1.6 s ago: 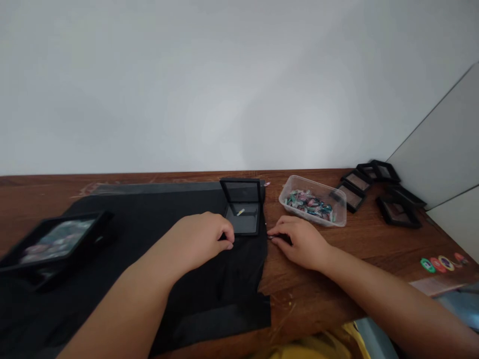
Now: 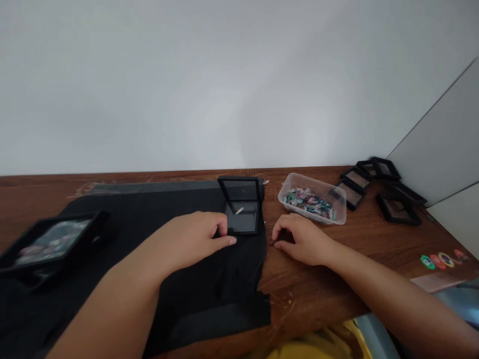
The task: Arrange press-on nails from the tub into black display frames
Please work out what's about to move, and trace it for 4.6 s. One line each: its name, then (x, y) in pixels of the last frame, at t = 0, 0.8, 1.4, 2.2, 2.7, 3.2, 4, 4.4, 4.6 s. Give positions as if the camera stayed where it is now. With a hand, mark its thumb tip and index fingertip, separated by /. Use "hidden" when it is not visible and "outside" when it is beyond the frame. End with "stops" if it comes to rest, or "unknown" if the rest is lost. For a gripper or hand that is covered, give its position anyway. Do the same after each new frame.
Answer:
dusty pink press-on nail: (272, 244) (267, 232) (258, 222) (247, 212) (240, 213) stops
pale pink and white press-on nail: (266, 182) (266, 182) (266, 182) (266, 182) (266, 182) (265, 183) (257, 198) (262, 217) (257, 219)
left hand: (232, 238)/(216, 242) (233, 204)/(232, 197) (232, 205)/(234, 202) (233, 204)/(236, 190) (229, 199)/(231, 194) (226, 197)/(227, 194) (231, 199)/(231, 200) (240, 205)/(234, 207) (243, 212)/(236, 205)
right hand: (278, 244)/(274, 242) (272, 233)/(263, 232) (254, 216)/(242, 222) (260, 209)/(250, 210) (274, 176)/(271, 173) (269, 185)/(265, 182) (262, 197)/(260, 198) (264, 217)/(263, 220) (260, 217)/(258, 217)

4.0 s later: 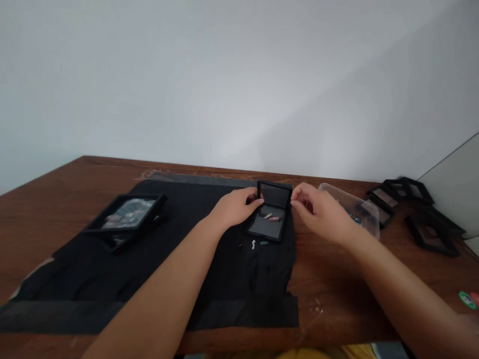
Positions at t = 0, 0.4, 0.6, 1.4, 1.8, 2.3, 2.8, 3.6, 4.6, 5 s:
open black hinged display frame: (271, 210) (277, 212) (276, 212) (275, 219) (276, 219) (274, 215) stops
cream press-on nail: (268, 215) (268, 215) (268, 215) (268, 215) (268, 215) (278, 219) (275, 219) hidden (281, 218) (279, 216)
pale pink and white press-on nail: (292, 202) (291, 221) (286, 222) (283, 225) (286, 221) (285, 219) (281, 219) hidden hidden hidden
left hand: (262, 200)/(261, 201) (270, 206)/(263, 207) (272, 213)/(265, 206) (274, 214)/(261, 215) (273, 216)/(261, 215) (268, 208)/(264, 210) stops
right hand: (296, 202)/(293, 203) (292, 221)/(290, 224) (287, 221)/(285, 221) (281, 230)/(278, 223) (282, 227)/(280, 221) (282, 225)/(278, 220) (285, 221)/(282, 222) (268, 232)/(264, 225) (286, 220)/(277, 222) (290, 217)/(279, 221)

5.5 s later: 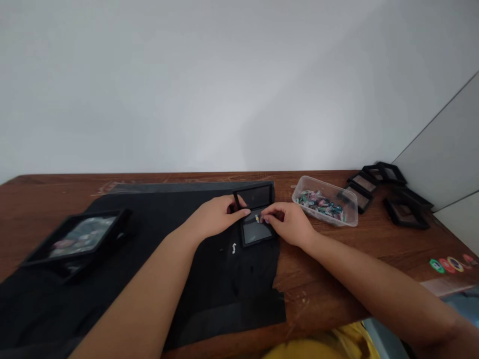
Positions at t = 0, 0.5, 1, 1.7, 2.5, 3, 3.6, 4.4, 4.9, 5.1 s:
small pink press-on nail: hidden hidden hidden hidden hidden hidden hidden (304, 196) (308, 189) (302, 184)
left hand: (249, 210)/(245, 210) (249, 210)/(245, 210) (246, 206)/(244, 209) (233, 229)/(222, 222) (236, 235)/(224, 227) (240, 228)/(224, 227) (246, 215)/(229, 222) (245, 214)/(228, 221) (244, 208)/(228, 216) (246, 201)/(235, 197)
right hand: (265, 216)/(258, 217) (269, 218)/(261, 217) (246, 249)/(244, 242) (273, 193)/(268, 193) (296, 189)/(295, 185) (295, 184)/(293, 183) (285, 177)/(286, 178) (309, 199)/(306, 198) (309, 189)/(311, 192) (303, 186)/(300, 192)

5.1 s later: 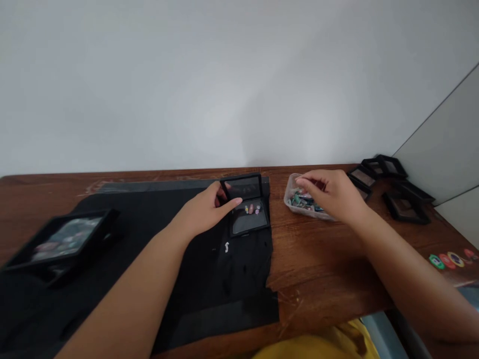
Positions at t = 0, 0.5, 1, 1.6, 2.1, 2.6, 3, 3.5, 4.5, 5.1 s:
small pink press-on nail: (297, 179) (263, 224) (264, 223) (264, 225) (263, 225) (256, 195) (255, 206) (254, 206) (254, 204) hidden
left hand: (240, 198)/(229, 194) (237, 200)/(209, 214) (259, 211)/(261, 202) (254, 210)/(254, 204) (244, 212)/(242, 200) (236, 212)/(235, 203) (242, 215)/(239, 209) (244, 213)/(241, 210) stops
right hand: (297, 182)/(295, 189) (264, 220)/(268, 224) (266, 219)/(267, 225) (267, 224)/(265, 233) (267, 222)/(263, 228) (259, 197)/(251, 189) (261, 206)/(256, 203) (261, 205)/(256, 205) (265, 201)/(252, 200) (260, 203)/(247, 206)

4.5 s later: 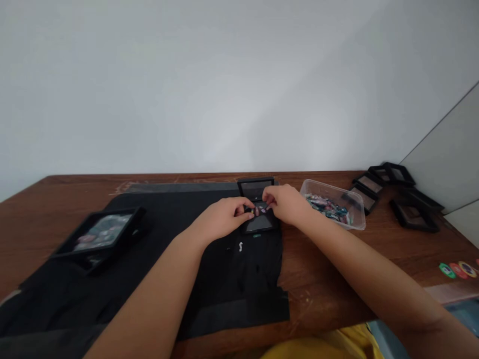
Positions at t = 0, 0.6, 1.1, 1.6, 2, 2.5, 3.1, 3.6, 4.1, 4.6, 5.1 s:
small pink press-on nail: (264, 207) hidden hidden hidden hidden hidden hidden hidden hidden hidden (253, 213)
left hand: (253, 214)/(252, 212) (255, 213)/(250, 212) (254, 213)/(250, 212) (255, 213)/(250, 213) (255, 214)/(251, 214) (251, 215)/(251, 214) (251, 215)/(250, 215) (251, 214)/(250, 213) (251, 216)/(251, 213) (252, 212)/(249, 211) (246, 201)/(235, 210)
right hand: (274, 205)/(262, 203) (269, 206)/(257, 209) (265, 208)/(263, 206) (263, 209)/(265, 212) (266, 212)/(265, 212) (267, 215)/(265, 212) (267, 213)/(264, 212) (264, 214)/(261, 210) (259, 214)/(256, 211) (303, 190)/(302, 192) (318, 206)/(312, 206)

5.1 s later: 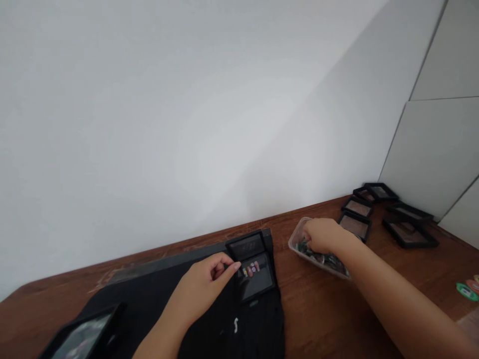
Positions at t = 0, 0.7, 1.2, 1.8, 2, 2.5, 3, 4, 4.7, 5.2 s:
left hand: (239, 261)/(231, 272) (226, 246)/(216, 254) (230, 247)/(225, 240) (234, 247)/(233, 243) (238, 248)/(239, 244) (239, 248)/(241, 248) stops
right hand: (314, 244)/(309, 245) (289, 236)/(291, 241) (262, 289)/(255, 293) (267, 281)/(260, 284) (269, 278)/(260, 283) (272, 270)/(262, 270) (259, 282)/(260, 268) (254, 277)/(260, 268) (260, 276)/(261, 257) (264, 273)/(266, 262)

